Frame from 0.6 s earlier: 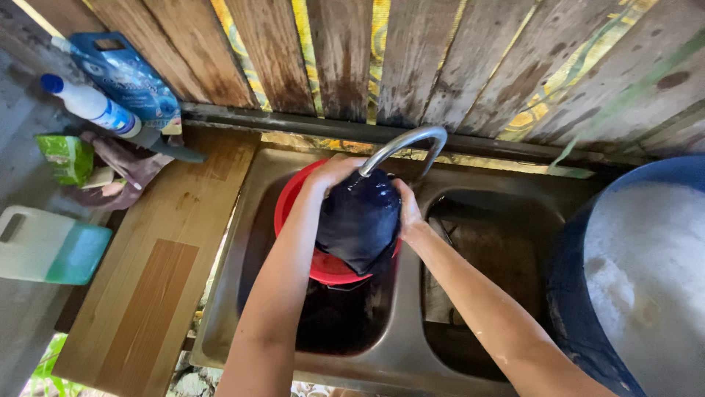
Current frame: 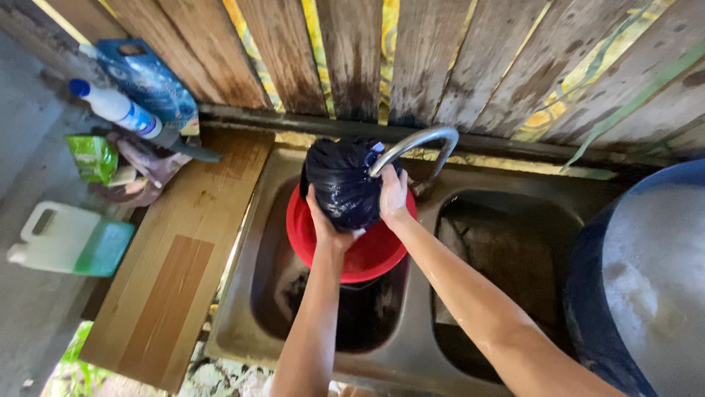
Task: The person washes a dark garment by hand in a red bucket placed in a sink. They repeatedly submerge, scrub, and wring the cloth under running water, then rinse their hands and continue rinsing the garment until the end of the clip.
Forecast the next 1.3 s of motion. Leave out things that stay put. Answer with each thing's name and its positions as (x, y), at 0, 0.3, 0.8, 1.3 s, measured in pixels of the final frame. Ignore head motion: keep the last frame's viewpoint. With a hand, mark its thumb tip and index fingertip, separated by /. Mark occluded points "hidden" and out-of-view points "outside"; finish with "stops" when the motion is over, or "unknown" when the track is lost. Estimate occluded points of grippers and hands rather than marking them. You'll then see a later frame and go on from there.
dark navy wet garment: (343, 183) (337, 181) (304, 200) (184, 302)
left hand: (312, 190)/(348, 183) (316, 185)/(321, 180) (278, 204)/(279, 201) (149, 304)/(143, 309)
right hand: (385, 166)/(375, 167) (393, 171)/(375, 167) (362, 189)/(341, 184) (226, 287)/(234, 275)

